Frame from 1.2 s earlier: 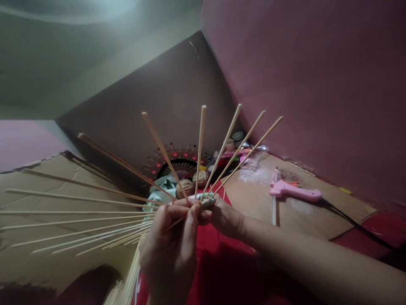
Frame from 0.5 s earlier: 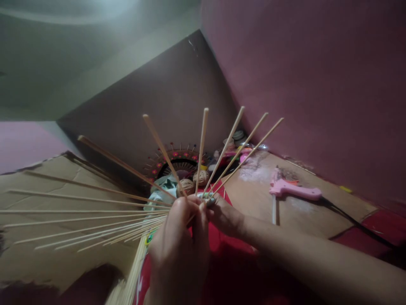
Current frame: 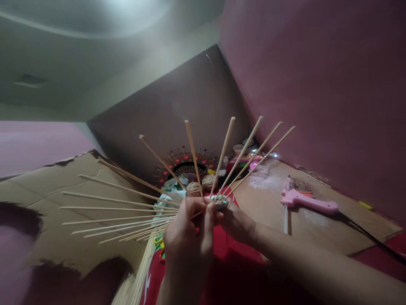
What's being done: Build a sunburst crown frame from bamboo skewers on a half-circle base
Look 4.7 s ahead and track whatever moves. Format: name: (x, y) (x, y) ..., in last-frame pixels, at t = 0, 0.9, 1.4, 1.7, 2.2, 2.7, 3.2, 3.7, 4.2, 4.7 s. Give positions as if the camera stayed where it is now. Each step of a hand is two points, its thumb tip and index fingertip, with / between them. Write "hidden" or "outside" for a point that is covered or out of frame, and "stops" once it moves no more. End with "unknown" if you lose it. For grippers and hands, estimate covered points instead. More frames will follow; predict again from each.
half-circle base with radiating skewers: (217, 202) (208, 207) (206, 206) (206, 206) (205, 202) (204, 205) (204, 205) (203, 204) (214, 201) (215, 200)
short bamboo stick: (197, 215) (166, 234) (161, 234) (162, 230) (148, 242) (156, 235) (162, 231) (141, 230) hidden hidden
left hand: (213, 206)/(212, 212) (184, 218)/(184, 224) (179, 217)/(177, 224) (181, 215)/(178, 223) (172, 220)/(170, 229) (175, 217)/(174, 223) (180, 213)/(177, 221) (168, 212)/(164, 222) (179, 218)/(189, 218) (192, 216)/(202, 198)
right hand: (204, 212)/(213, 218) (199, 216)/(192, 214) (198, 216)/(191, 214) (198, 213)/(191, 211) (201, 212)/(196, 212) (201, 215)/(193, 215) (201, 213)/(193, 210) (205, 208)/(199, 202) (216, 202)/(212, 198) (218, 202)/(212, 197)

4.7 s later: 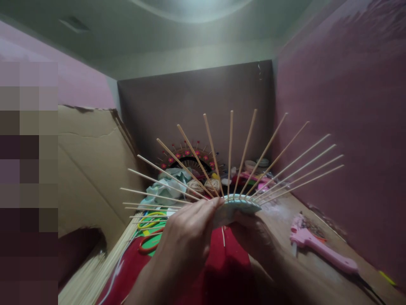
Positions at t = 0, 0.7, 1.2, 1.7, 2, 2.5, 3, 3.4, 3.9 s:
left hand: (210, 218)/(225, 202) (209, 215)/(219, 210) (213, 217)/(225, 206) (214, 217)/(220, 207) (218, 216)/(220, 210) (211, 212)/(218, 207) (212, 213)/(221, 203) (213, 214)/(222, 206) (213, 214)/(219, 209)

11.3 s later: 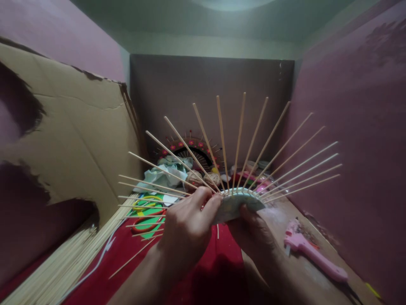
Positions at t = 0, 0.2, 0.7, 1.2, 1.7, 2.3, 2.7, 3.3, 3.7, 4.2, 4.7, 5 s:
half-circle base with radiating skewers: (237, 204) (237, 204) (237, 205) (241, 199) (238, 201) (240, 202) (241, 197) stops
left hand: (215, 204)/(223, 199) (215, 205)/(221, 202) (215, 207)/(222, 204) (208, 205)/(219, 199) (208, 204)/(220, 195) (214, 202)/(219, 203) (229, 240)/(244, 246) (211, 208)/(220, 204) (212, 209)/(222, 201) (210, 208)/(219, 208) (206, 208)/(218, 206) (211, 208)/(220, 203)
right hand: (242, 204)/(230, 195) (242, 204)/(230, 196) (243, 205)/(232, 196) (256, 193)/(242, 188) (255, 197)/(240, 191) (248, 200)/(236, 191) (248, 196)/(241, 191) (247, 201)/(244, 192) (247, 202)/(243, 193) (244, 204)/(242, 193) (245, 201)/(239, 192) (247, 201)/(240, 192)

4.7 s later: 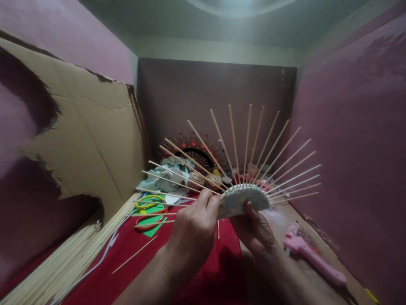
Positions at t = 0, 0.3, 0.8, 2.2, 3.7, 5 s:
left hand: (209, 207)/(220, 206) (214, 207)/(223, 203) (212, 208)/(220, 208) (213, 208)/(221, 204) (210, 213)/(221, 212) (215, 216)/(224, 211)

